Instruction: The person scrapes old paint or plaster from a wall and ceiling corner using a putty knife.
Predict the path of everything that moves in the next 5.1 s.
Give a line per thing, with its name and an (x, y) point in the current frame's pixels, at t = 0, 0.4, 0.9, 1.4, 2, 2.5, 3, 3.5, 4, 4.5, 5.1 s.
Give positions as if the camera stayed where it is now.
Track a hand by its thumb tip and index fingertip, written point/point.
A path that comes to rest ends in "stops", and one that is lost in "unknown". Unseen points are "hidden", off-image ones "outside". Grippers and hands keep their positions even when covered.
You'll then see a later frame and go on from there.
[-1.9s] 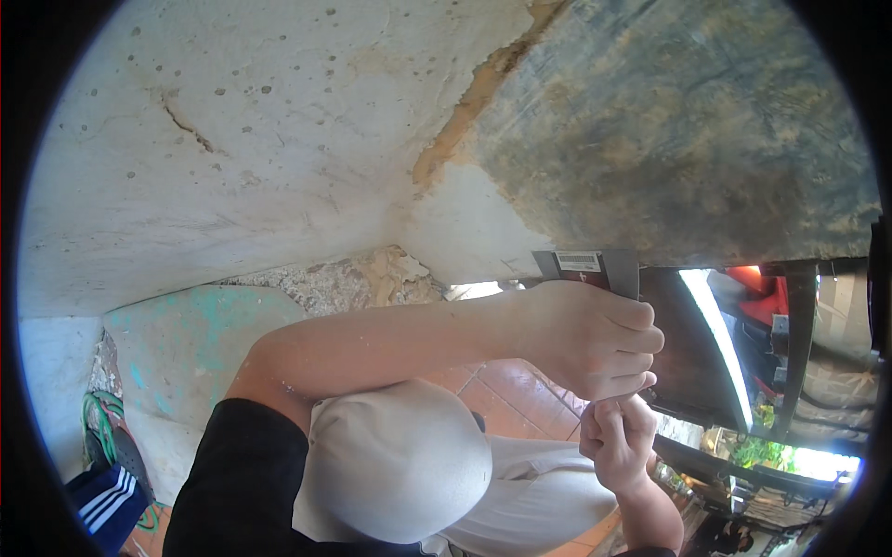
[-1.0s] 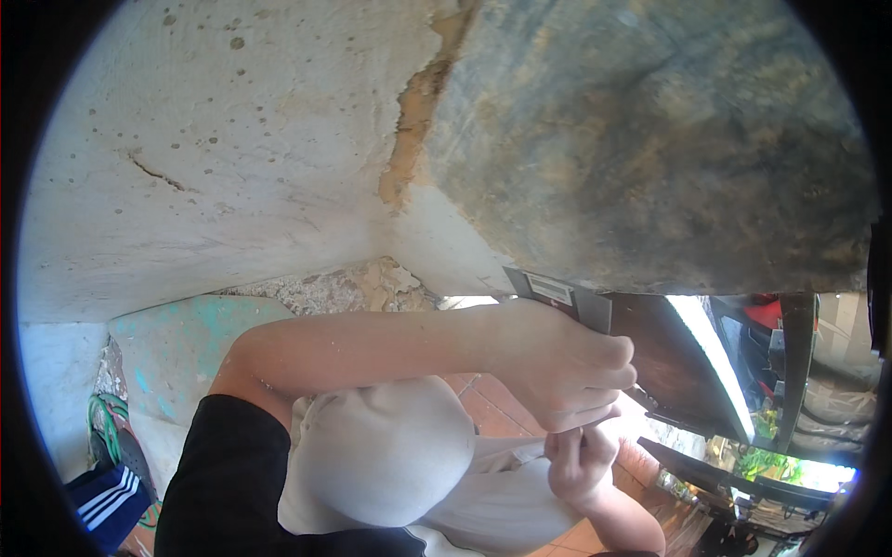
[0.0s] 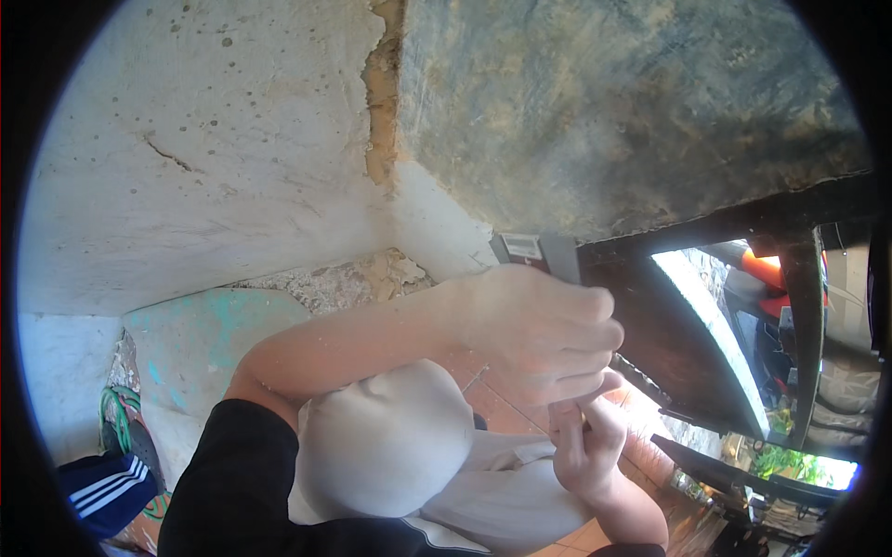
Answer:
putty knife with yellow handle: (546, 285) (551, 299) (555, 283) (562, 295) (554, 279) (546, 294) (518, 376) (524, 348) (584, 337) (607, 279) (575, 270)
left hand: (608, 367)/(558, 358) (607, 373)/(563, 363) (607, 364)/(568, 351) (577, 357)/(567, 350) (553, 354)/(564, 348) (590, 357)/(558, 350) (566, 346)/(531, 328) (577, 336)/(534, 324) (642, 381)/(612, 381) (676, 359)/(634, 351) (636, 340)/(598, 326)
right hand: (566, 397)/(554, 411) (564, 412)/(555, 414) (561, 398)/(552, 394) (567, 404)/(559, 424) (561, 405)/(549, 395) (557, 396)/(538, 395) (524, 439)/(504, 404) (535, 408)/(523, 362) (604, 421)/(586, 442) (604, 391)/(603, 403) (583, 364)/(585, 393)

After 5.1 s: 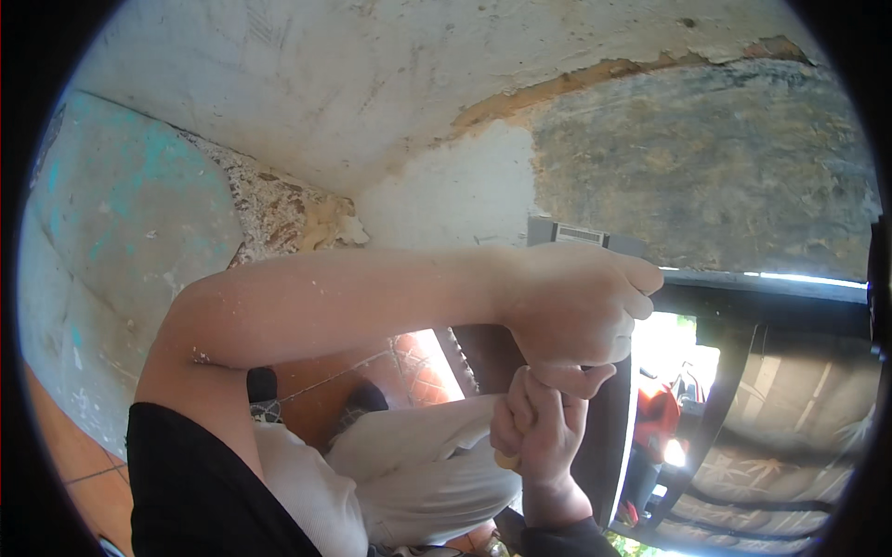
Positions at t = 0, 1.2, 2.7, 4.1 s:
putty knife with yellow handle: (569, 285) (550, 287) (560, 254) (552, 253)
left hand: (598, 361)/(576, 337) (551, 365)/(542, 340) (620, 325)/(578, 305) (601, 320)/(565, 297)
right hand: (535, 371)/(529, 400) (496, 347)/(486, 386) (550, 352)/(525, 344) (538, 343)/(515, 333)

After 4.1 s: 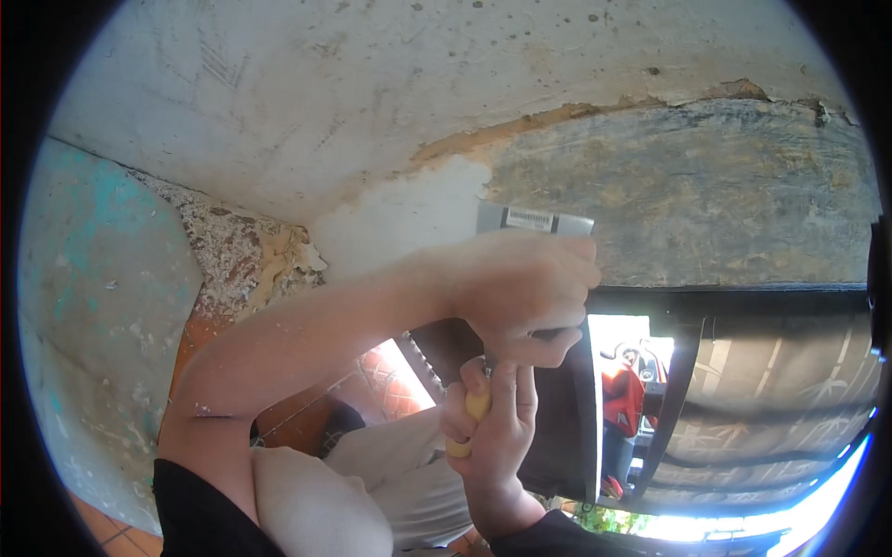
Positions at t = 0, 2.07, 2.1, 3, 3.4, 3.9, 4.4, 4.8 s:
putty knife with yellow handle: (516, 276) (507, 259) (505, 262) (498, 266) (484, 240) (488, 262) (480, 241) (471, 253)
left hand: (565, 332)/(531, 316) (559, 318)/(525, 301) (559, 316)/(526, 299) (553, 307)/(521, 303) (548, 274)/(511, 271) (542, 299)/(512, 292) (540, 266)/(505, 267) (540, 271)/(499, 285)
right hand: (510, 358)/(487, 351) (499, 345)/(474, 345) (499, 344)/(474, 343) (505, 339)/(483, 323) (499, 316)/(472, 300) (498, 325)/(475, 312) (506, 308)/(476, 297) (526, 330)/(480, 310)

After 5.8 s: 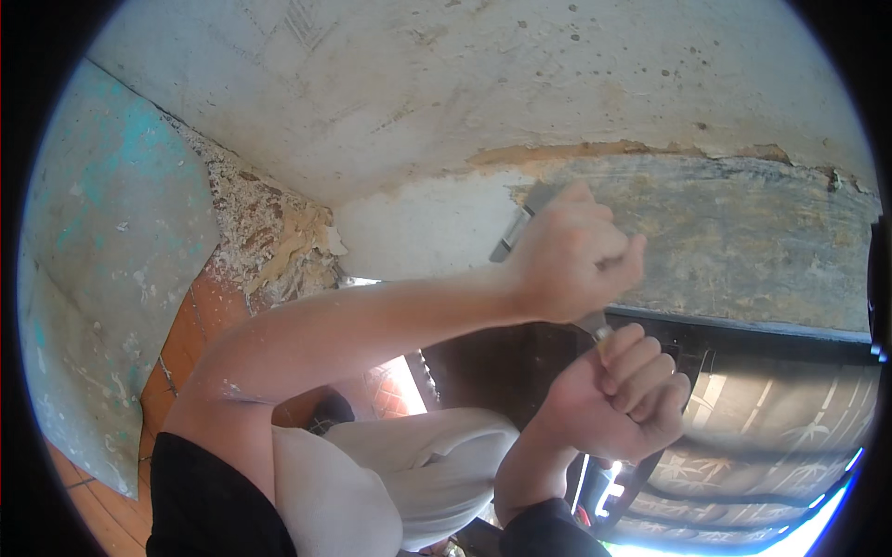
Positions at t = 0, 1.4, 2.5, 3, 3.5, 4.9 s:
putty knife with yellow handle: (557, 272) (614, 254) (643, 244) (638, 249) (628, 251) (622, 263)
left hand: (636, 245)/(594, 271) (596, 273)/(659, 238) (612, 259)/(666, 194) (631, 274)/(683, 207) (649, 285)/(703, 219) (650, 289)/(706, 233)
right hand: (682, 388)/(639, 418) (782, 341)/(740, 380) (810, 240)/(775, 292) (817, 271)/(773, 324) (800, 288)/(764, 328) (787, 308)/(749, 345)

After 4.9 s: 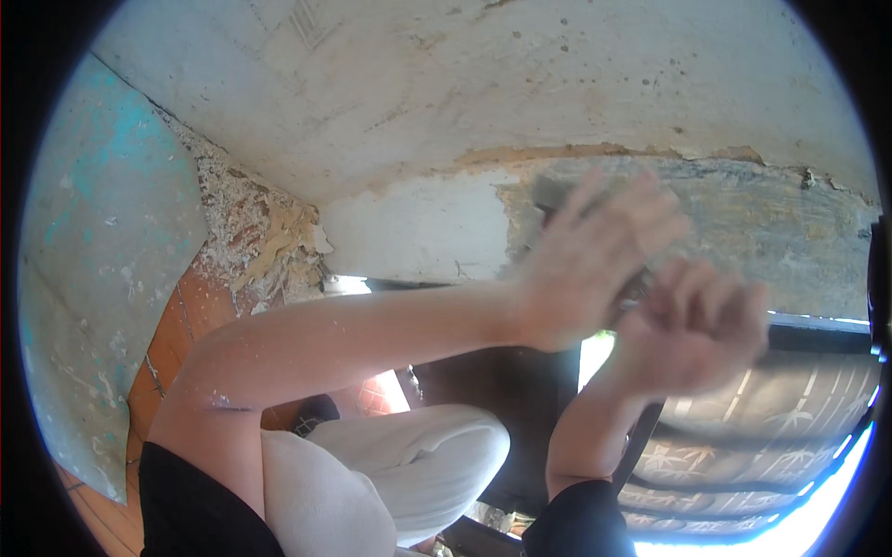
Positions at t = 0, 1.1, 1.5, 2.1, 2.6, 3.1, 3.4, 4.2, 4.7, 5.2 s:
putty knife with yellow handle: (599, 251) (576, 237) (586, 235) (580, 236) (581, 246) (574, 247) (592, 239) (573, 233) (564, 229) (555, 233)
left hand: (628, 277)/(681, 221) (584, 247)/(630, 193) (609, 243)/(652, 189) (613, 264)/(631, 239) (614, 268)/(613, 247) (612, 282)/(611, 254) (623, 271)/(626, 246) (620, 282)/(622, 253) (607, 266)/(607, 236) (591, 279)/(603, 247)
right hand: (764, 290)/(727, 325) (741, 248)/(711, 305) (750, 230)/(719, 282) (746, 239)/(709, 290) (750, 259)/(725, 303) (730, 247)/(706, 300) (757, 252)/(729, 303) (728, 245)/(714, 286) (709, 226)/(687, 278) (675, 252)/(657, 280)

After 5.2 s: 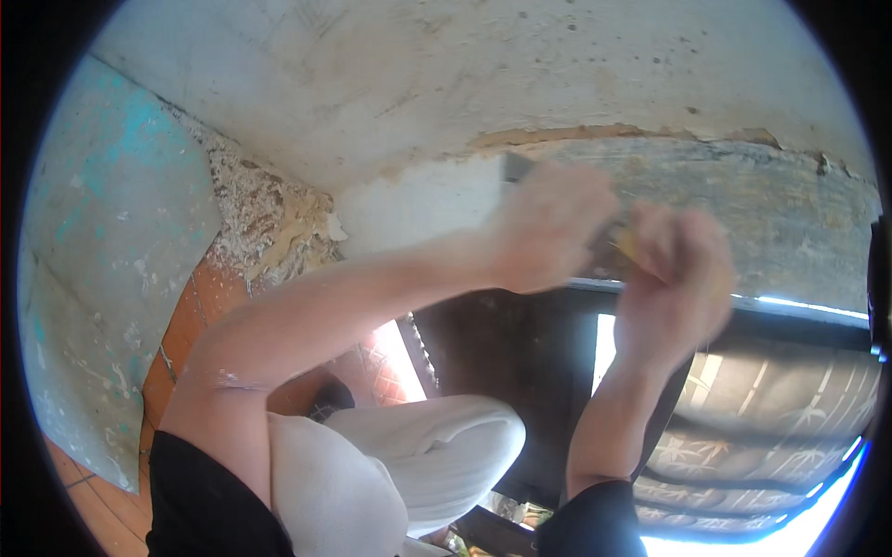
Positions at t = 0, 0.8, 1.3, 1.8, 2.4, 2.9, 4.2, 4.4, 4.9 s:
putty knife with yellow handle: (574, 223) (541, 260) (517, 246) (543, 246) (535, 260) (528, 261) (538, 265) (547, 252) (532, 254)
left hand: (610, 270)/(622, 238) (552, 309)/(569, 314) (617, 332)/(662, 306) (635, 295)/(663, 263) (608, 282)/(628, 279) (598, 280)/(614, 272) (605, 275)/(641, 262) (602, 249)/(638, 245) (594, 258)/(634, 255)
right hand: (692, 241)/(674, 270) (553, 354)/(546, 324) (506, 345)/(484, 324) (533, 341)/(523, 308) (512, 337)/(518, 301) (503, 339)/(509, 311) (528, 343)/(528, 307) (544, 336)/(543, 289) (525, 330)/(525, 289)

